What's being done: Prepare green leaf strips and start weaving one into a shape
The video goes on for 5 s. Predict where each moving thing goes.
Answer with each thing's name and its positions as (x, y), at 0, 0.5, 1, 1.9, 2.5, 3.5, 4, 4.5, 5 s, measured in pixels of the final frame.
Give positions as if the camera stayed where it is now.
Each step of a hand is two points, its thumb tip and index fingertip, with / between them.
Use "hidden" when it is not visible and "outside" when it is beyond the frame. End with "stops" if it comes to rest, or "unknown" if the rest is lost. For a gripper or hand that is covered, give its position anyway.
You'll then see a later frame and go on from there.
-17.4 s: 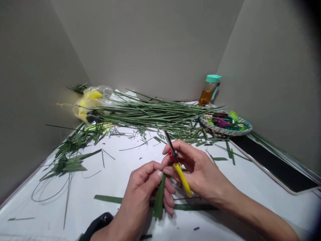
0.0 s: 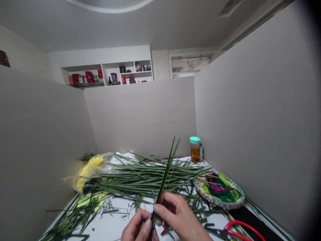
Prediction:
long green palm leaf strip: (165, 178) (162, 185) (158, 195) (168, 182) (154, 182) (138, 162) (137, 154) (162, 165) (162, 167)
right hand: (153, 207)/(157, 214) (153, 209)/(153, 215) (153, 209)/(155, 212) (163, 191)/(165, 189) (152, 191)/(156, 196) outside/(132, 226) outside/(135, 240) (129, 215)/(129, 219) (138, 223)/(133, 235)

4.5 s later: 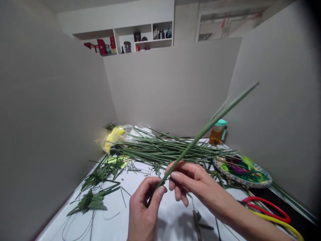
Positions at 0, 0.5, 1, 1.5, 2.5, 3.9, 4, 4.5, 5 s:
long green palm leaf strip: (201, 135) (198, 138) (192, 136) (182, 141) (197, 155) (177, 191) (176, 192) (186, 200) (200, 221)
left hand: (163, 185)/(163, 185) (171, 188)/(173, 192) (167, 185)/(173, 198) (169, 186)/(174, 193) (172, 203)/(174, 204) (170, 195)/(173, 196) (168, 194)/(172, 198) (167, 194)/(167, 206) (167, 200)/(166, 210)
right hand: (168, 172)/(166, 175) (173, 180)/(170, 187) (169, 184)/(169, 193) (172, 178)/(171, 182) (183, 175)/(181, 178) (183, 187)/(178, 191) (182, 189)/(177, 193) (188, 188)/(182, 195) (199, 175)/(192, 184)

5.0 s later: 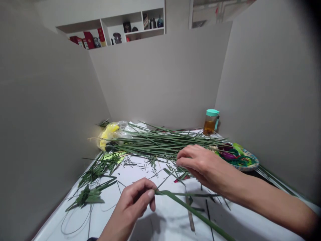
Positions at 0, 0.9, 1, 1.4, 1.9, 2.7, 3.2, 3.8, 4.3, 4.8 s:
long green palm leaf strip: (187, 204) (184, 213) (184, 208) (167, 218) (186, 198) (184, 194) (174, 183) (168, 173) (171, 186) (174, 202)
left hand: (156, 188)/(157, 197) (152, 202)/(155, 219) (150, 205)/(153, 223) (146, 207)/(149, 230) (144, 208)/(147, 227) (139, 234)/(142, 233) unknown
right hand: (188, 163)/(181, 172) (196, 175)/(183, 181) (197, 177)/(182, 178) (186, 219)/(168, 216) (188, 204)/(174, 194) (193, 188)/(179, 187) (185, 171)/(173, 175) (173, 171)/(176, 185) (175, 180)/(172, 181) (177, 196)/(174, 189)

